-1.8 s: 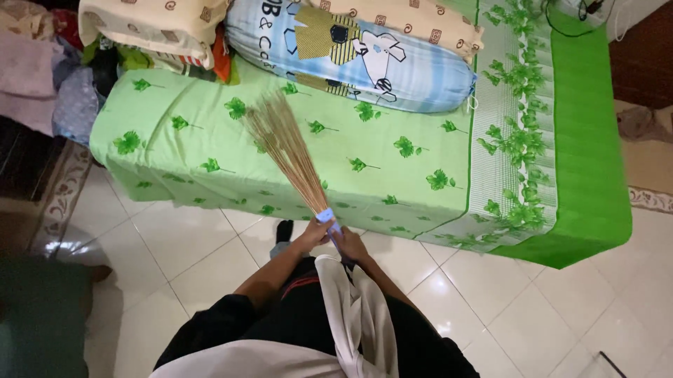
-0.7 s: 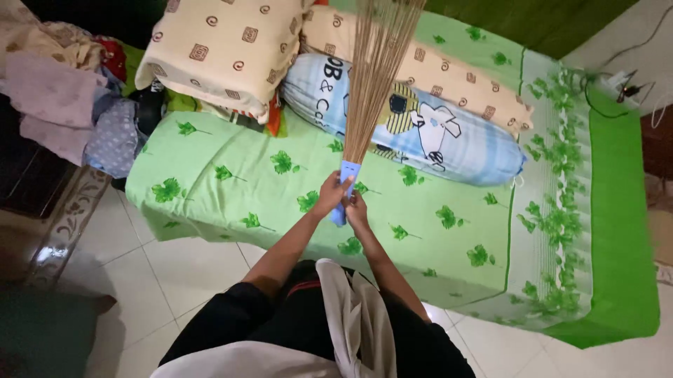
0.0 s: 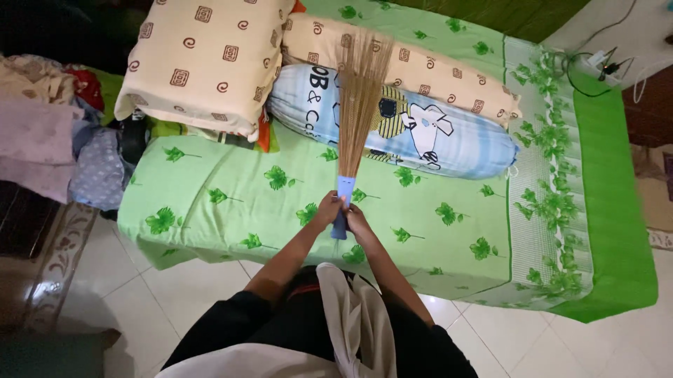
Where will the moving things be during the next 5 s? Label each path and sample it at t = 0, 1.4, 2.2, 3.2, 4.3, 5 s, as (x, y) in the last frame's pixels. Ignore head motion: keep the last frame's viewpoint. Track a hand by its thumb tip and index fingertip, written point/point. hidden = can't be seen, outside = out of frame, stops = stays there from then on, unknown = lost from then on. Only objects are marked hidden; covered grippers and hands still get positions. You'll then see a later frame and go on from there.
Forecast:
stick broom with blue handle: (352, 140) (403, 151) (435, 145) (445, 150) (413, 159) (384, 141)
left hand: (347, 195)/(342, 192) (401, 202)/(396, 203) (420, 208)/(418, 202) (431, 209)/(420, 206) (403, 213)/(392, 209) (374, 207)/(370, 199)
right hand: (343, 203)/(338, 204) (390, 221)/(383, 218) (411, 218)/(409, 215) (422, 219)/(420, 216) (395, 222)/(389, 222) (363, 218)/(364, 216)

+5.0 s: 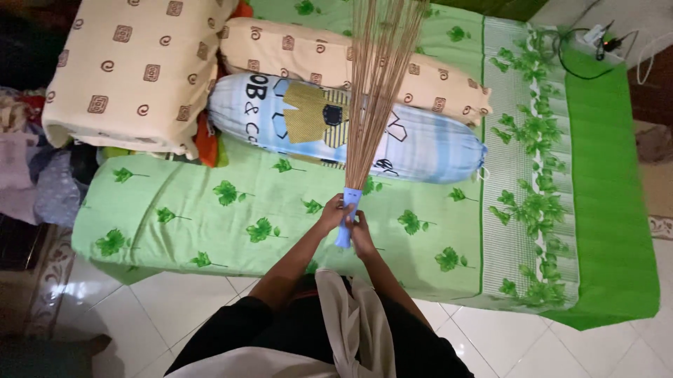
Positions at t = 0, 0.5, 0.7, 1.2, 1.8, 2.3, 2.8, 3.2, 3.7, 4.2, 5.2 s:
stick broom with blue handle: (364, 134) (326, 127) (300, 133) (286, 131) (271, 116) (245, 94) (221, 66) (206, 62) (197, 72) (189, 71) (180, 76)
left hand: (356, 203)/(353, 195) (324, 198)/(322, 191) (308, 190)/(306, 188) (294, 189)/(292, 186) (283, 189)/(280, 182) (271, 156)/(270, 154) (252, 120)/(250, 116) (241, 113)/(235, 105) (235, 115)/(231, 112) (220, 112)/(225, 116) (216, 106)/(211, 106)
right hand: (346, 215)/(349, 212) (316, 209)/(319, 206) (301, 205)/(301, 205) (289, 207)/(291, 203) (283, 204)/(285, 195) (274, 182)/(273, 170) (253, 139)/(257, 138) (242, 132)/(246, 131) (244, 136)/(248, 136) (239, 134)/(244, 135) (237, 125)/(245, 133)

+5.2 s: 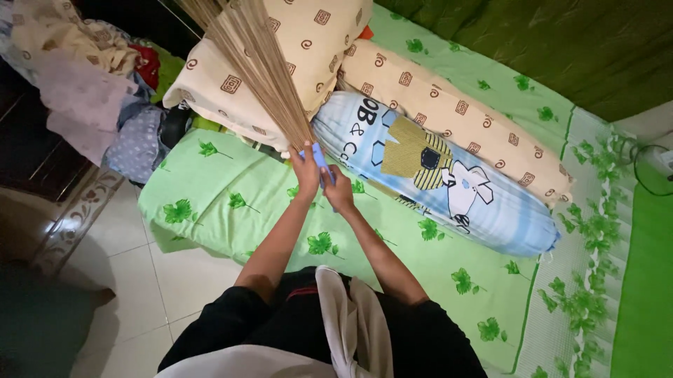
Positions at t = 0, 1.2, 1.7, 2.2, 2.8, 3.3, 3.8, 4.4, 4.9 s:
stick broom with blue handle: (283, 103) (326, 78) (346, 69) (356, 82) (369, 138) (368, 152) (362, 161) (400, 165) (442, 186)
left hand: (306, 141)/(299, 137) (344, 125)/(339, 121) (355, 125)/(354, 123) (360, 139)/(360, 140) (367, 187)/(365, 193) (363, 206)/(363, 206) (357, 221)/(356, 219) (390, 229)/(385, 228) (424, 254)/(419, 245)
right hand: (321, 167)/(323, 173) (345, 141)/(346, 149) (356, 136)/(357, 142) (359, 151)/(356, 159) (361, 196)/(360, 203) (356, 220)/(356, 219) (351, 232)/(348, 234) (376, 243)/(376, 241) (406, 263)/(407, 260)

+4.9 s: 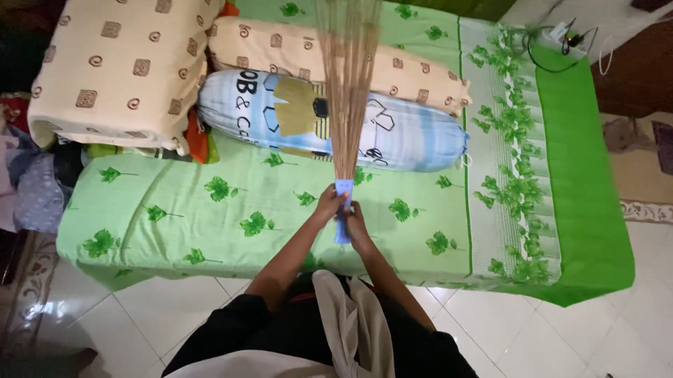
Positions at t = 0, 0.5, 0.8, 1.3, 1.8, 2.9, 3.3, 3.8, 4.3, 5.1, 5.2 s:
stick broom with blue handle: (346, 124) (378, 132) (378, 145) (373, 142) (378, 134) (414, 127) (412, 129) (419, 130) (416, 134) (412, 151) (416, 140)
left hand: (349, 192)/(346, 186) (375, 199)/(369, 190) (377, 207)/(371, 202) (372, 203)/(367, 196) (373, 196)/(371, 190) (405, 194)/(400, 186) (408, 196)/(404, 194) (415, 196)/(408, 186) (412, 200)/(403, 191) (407, 204)/(400, 199) (410, 202)/(402, 191)
right hand: (342, 207)/(343, 205) (369, 212)/(368, 210) (369, 219)/(367, 220) (362, 214)/(359, 213) (362, 210)/(363, 207) (397, 203)/(394, 203) (402, 212)/(400, 209) (406, 208)/(403, 207) (405, 213)/(403, 211) stops

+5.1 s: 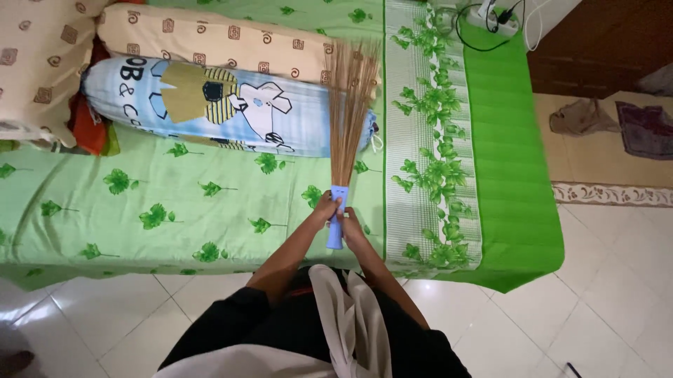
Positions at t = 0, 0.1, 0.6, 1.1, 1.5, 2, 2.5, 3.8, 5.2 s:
stick broom with blue handle: (346, 142) (346, 130) (332, 123) (315, 117) (299, 131) (271, 124) (245, 114) (218, 157) (255, 223)
left hand: (344, 195)/(338, 190) (344, 192)/(338, 182) (330, 190)/(325, 180) (317, 182)/(314, 172) (302, 190)/(298, 183) (279, 188)/(277, 180) (261, 182)/(257, 171) (268, 213)/(264, 207) (310, 263)/(305, 262)
right hand: (337, 208)/(337, 210) (337, 206)/(337, 205) (326, 205)/(326, 201) (314, 197)/(313, 194) (298, 201)/(298, 202) (279, 200)/(280, 200) (264, 197)/(266, 196) (274, 222)/(277, 219) (318, 271)/(319, 262)

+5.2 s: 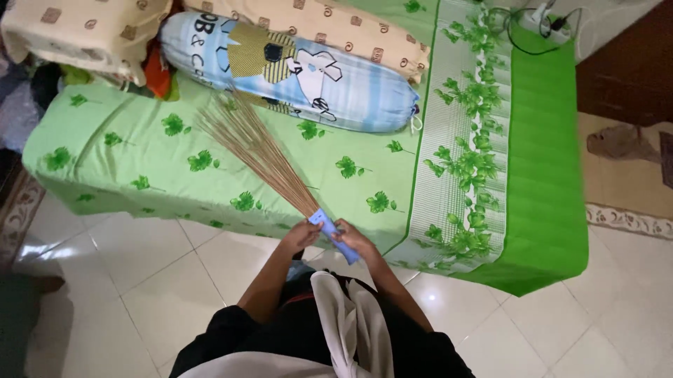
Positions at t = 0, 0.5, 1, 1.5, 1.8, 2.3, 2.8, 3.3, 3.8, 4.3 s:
stick broom with blue handle: (280, 176) (299, 140) (330, 122) (362, 115) (385, 107) (396, 120) (390, 136) (399, 141) (420, 160) (428, 164)
left hand: (325, 221)/(320, 221) (337, 187)/(332, 189) (354, 173)/(351, 168) (367, 170)/(366, 167) (373, 172)/(372, 164) (387, 185)/(384, 179) (393, 194)/(386, 184) (399, 201)/(393, 188) (411, 206)/(409, 204) (415, 205)/(415, 203)
right hand: (330, 234)/(332, 227) (337, 206)/(339, 202) (350, 186)/(349, 188) (360, 182)/(357, 184) (367, 182)/(368, 179) (378, 194)/(379, 189) (386, 201)/(386, 200) (389, 206)/(389, 206) (400, 212)/(394, 213) (402, 209)/(396, 213)

